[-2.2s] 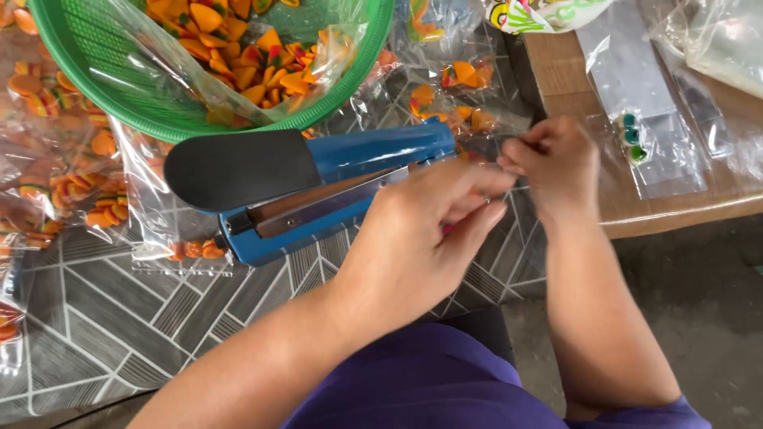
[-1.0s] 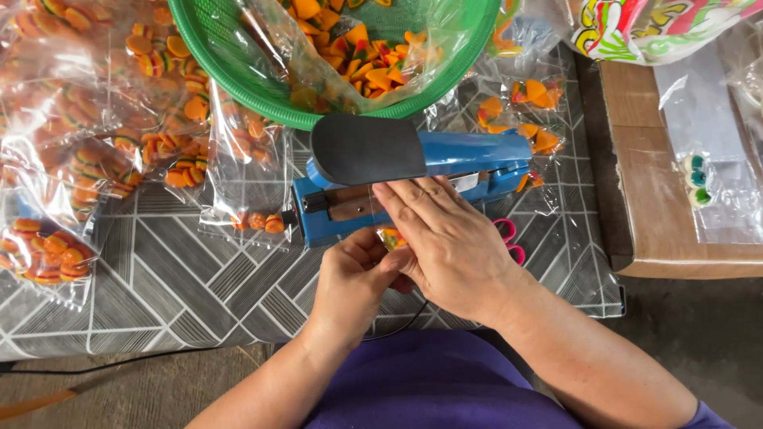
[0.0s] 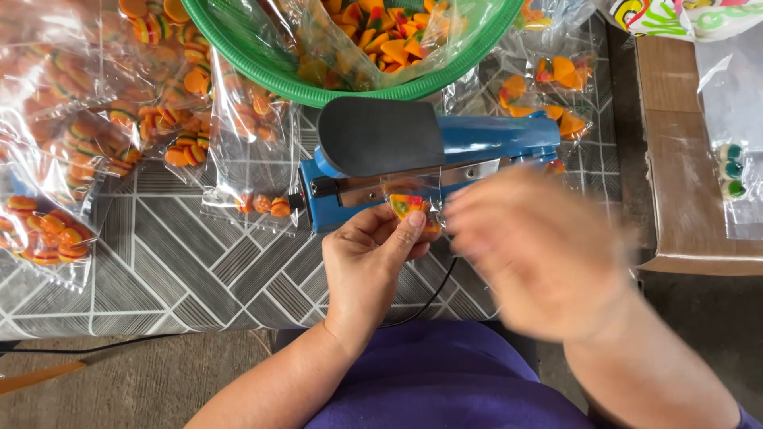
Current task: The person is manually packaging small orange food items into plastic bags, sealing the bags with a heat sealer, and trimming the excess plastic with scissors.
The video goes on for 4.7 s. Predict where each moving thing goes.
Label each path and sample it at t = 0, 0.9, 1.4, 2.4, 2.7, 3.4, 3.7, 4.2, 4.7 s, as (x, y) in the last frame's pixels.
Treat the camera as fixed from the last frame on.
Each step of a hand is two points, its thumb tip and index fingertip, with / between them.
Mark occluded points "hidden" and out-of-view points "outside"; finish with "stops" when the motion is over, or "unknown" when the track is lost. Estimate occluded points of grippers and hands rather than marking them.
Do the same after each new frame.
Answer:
blue heat sealer with black handle: (435, 153) (435, 153) (414, 160) (413, 163) (413, 164) (411, 166) (411, 169) (442, 157) (442, 157)
left hand: (418, 215)/(417, 211) (422, 214)/(419, 206) (425, 215)/(424, 207) (423, 213)/(432, 213) (423, 213)/(433, 213) (425, 214)/(434, 217) (439, 217)/(428, 217) (430, 221)/(422, 218) (432, 221)/(424, 217)
right hand: (466, 239)/(459, 232) (545, 94)/(525, 101) (425, 94)/(451, 160) (413, 110)/(483, 158) (414, 108)/(476, 156) (416, 106)/(480, 157) (416, 98)/(463, 165) (544, 117)/(536, 110) (460, 220)/(432, 167)

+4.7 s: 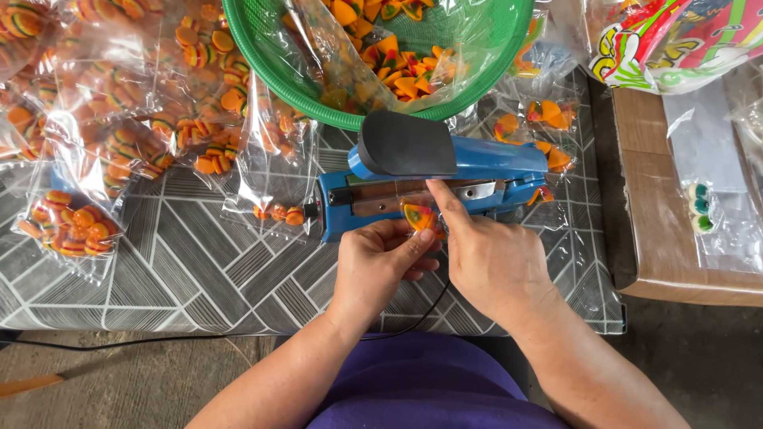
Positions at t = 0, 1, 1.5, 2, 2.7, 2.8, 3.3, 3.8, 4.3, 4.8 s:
narrow clear plastic bag with orange candies: (421, 210) (428, 212) (426, 214) (428, 218) (427, 219) (426, 219) (428, 221) (441, 236) (419, 236) (420, 229)
small pink-handled scissors: (492, 256) (492, 256) (492, 256) (492, 256) (492, 256) (492, 256) (492, 256) (492, 256) (492, 256) (497, 275)
left hand: (432, 230)/(424, 229) (435, 228)/(437, 236) (433, 236)/(410, 200) (392, 201)/(407, 250) (388, 231)/(402, 224) (396, 213)/(397, 229) (397, 187)/(387, 205) (437, 217)/(420, 216) (411, 256)/(372, 196) (417, 270)/(422, 210)
right hand: (457, 229)/(434, 181) (462, 214)/(443, 215) (442, 212)/(427, 209) (449, 216)/(425, 208) (447, 219)/(427, 213) (445, 218)/(425, 212) (445, 219)/(425, 214) (454, 243)/(439, 239) (492, 262)/(496, 255) (514, 289)/(498, 257)

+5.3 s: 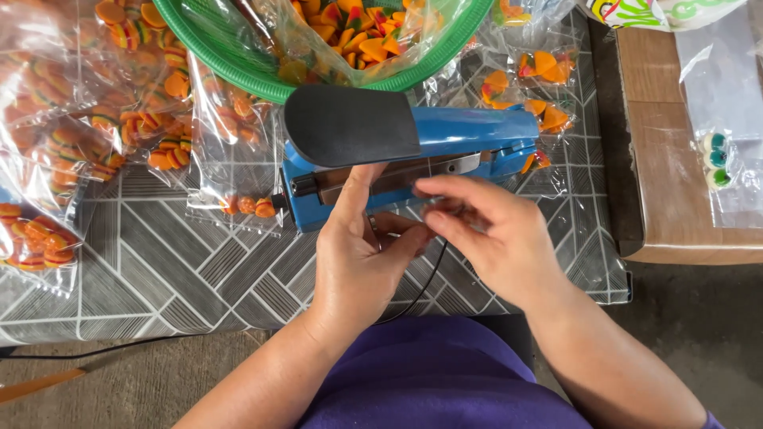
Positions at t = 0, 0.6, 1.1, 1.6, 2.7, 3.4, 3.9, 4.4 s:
blue heat sealer with black handle: (414, 144) (414, 144) (414, 144) (405, 154) (389, 166) (388, 166) (386, 167) (417, 144)
narrow clear plastic bag with orange candies: (405, 203) (395, 214) (396, 218) (402, 212) stops
left hand: (427, 232)/(397, 150) (403, 256)/(403, 223) (403, 251)/(408, 214) stops
right hand: (429, 219)/(420, 185) (430, 189)/(424, 177) (375, 249)/(369, 164) (436, 79)/(493, 138) (383, 108)/(466, 148) (383, 108)/(466, 153) (391, 97)/(449, 151) (488, 70)/(475, 86)

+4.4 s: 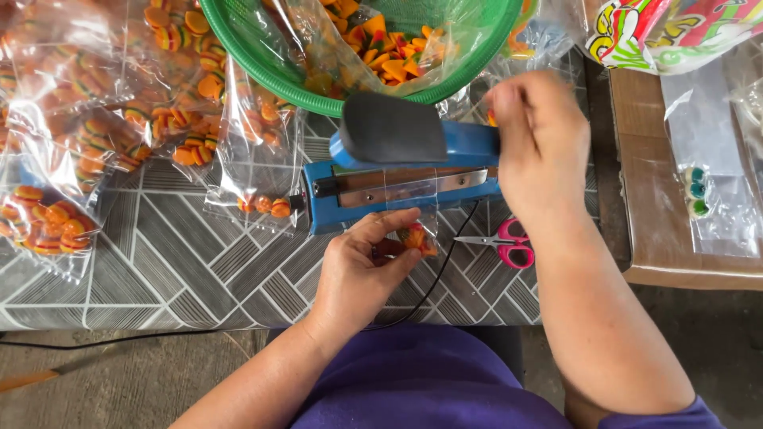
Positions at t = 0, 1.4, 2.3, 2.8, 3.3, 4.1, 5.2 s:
narrow clear plastic bag with orange candies: (414, 217) (424, 215) (426, 219) (429, 219) (427, 224) (430, 222) (430, 217)
left hand: (418, 252)/(417, 214) (427, 247)/(422, 204) (416, 238)/(387, 197) (413, 228)/(404, 182) (365, 217)/(398, 166) (380, 205)/(416, 160) (409, 216)/(397, 204)
right hand: (505, 90)/(490, 104) (530, 242)/(525, 225) (442, 209)/(436, 225) (441, 198)/(432, 211) (439, 206)/(430, 221) (435, 207)/(432, 227) (443, 203)/(429, 216)

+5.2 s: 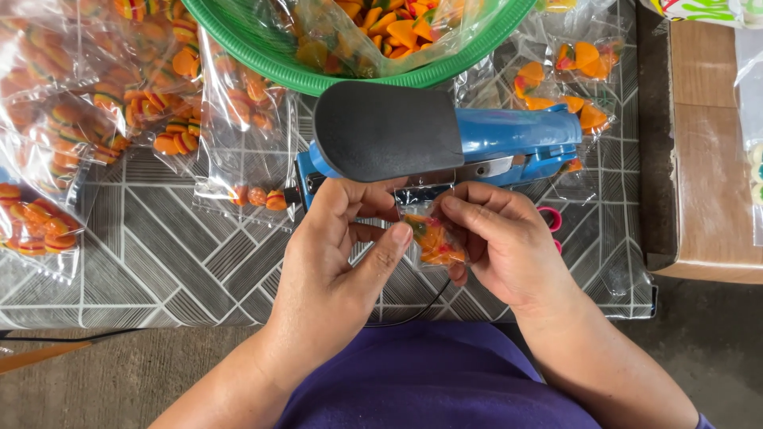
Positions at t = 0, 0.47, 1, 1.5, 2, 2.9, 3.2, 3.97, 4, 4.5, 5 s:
narrow clear plastic bag with orange candies: (430, 223) (436, 220) (434, 235) (408, 234) (464, 242) (459, 247) (461, 244) (462, 232) (457, 230) (477, 227) (458, 246)
small bunch of orange gummy candies: hidden hidden hidden hidden hidden hidden hidden outside outside (555, 150) (552, 200)
left hand: (402, 229)/(389, 213) (422, 237)/(418, 208) (424, 237)/(414, 174) (367, 200)/(319, 144) (473, 255)/(466, 244) (454, 237)/(463, 244) (444, 231)/(470, 199) (453, 220)/(453, 228) (447, 214)/(446, 226) (468, 220)/(483, 202) (463, 222)/(478, 199)
right hand: (448, 202)/(431, 215) (447, 200)/(432, 218) (441, 235)/(437, 248) (428, 256)/(426, 257) (490, 247)/(477, 242) (462, 264)/(477, 238) outside outside outside (552, 163)/(590, 106) (572, 165)/(561, 175)

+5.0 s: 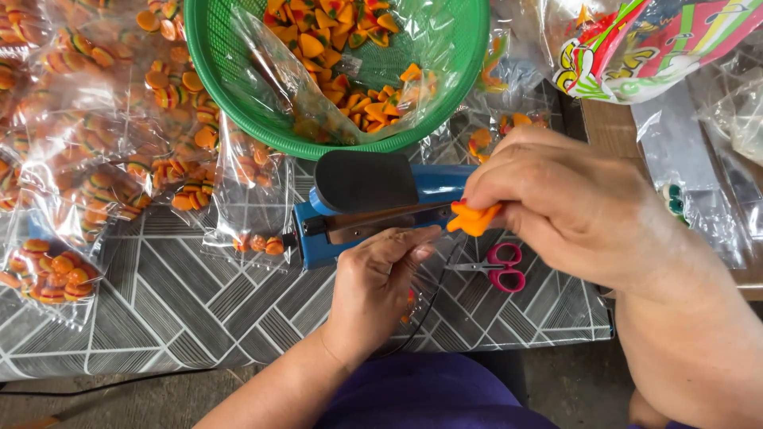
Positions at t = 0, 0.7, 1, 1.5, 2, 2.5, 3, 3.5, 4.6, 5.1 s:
narrow clear plastic bag with orange candies: (426, 268) (421, 265) (423, 264) (422, 264) (418, 269) (424, 270) (430, 253) (424, 286) (384, 267) (396, 277)
small bunch of orange gummy candies: (473, 218) (452, 221) (448, 226) (441, 230) (432, 240) (423, 268) (426, 269) (433, 306) (376, 252) (391, 249)
left hand: (428, 248)/(438, 230) (428, 247)/(434, 227) (430, 247)/(440, 226) (434, 255)/(437, 233) (428, 254)/(427, 224) (444, 295)/(440, 245) (439, 277)/(437, 255) (412, 312)/(403, 312) (404, 263)/(414, 260) (412, 264)/(417, 266)
right hand: (484, 195)/(474, 201) (458, 228)/(455, 213) (463, 230)/(448, 222) (458, 223)/(444, 219) (433, 256)/(422, 233) (447, 255)/(435, 254) (445, 247)/(442, 240) (458, 271)/(441, 289) (358, 290)/(365, 214) (406, 153)/(459, 191)

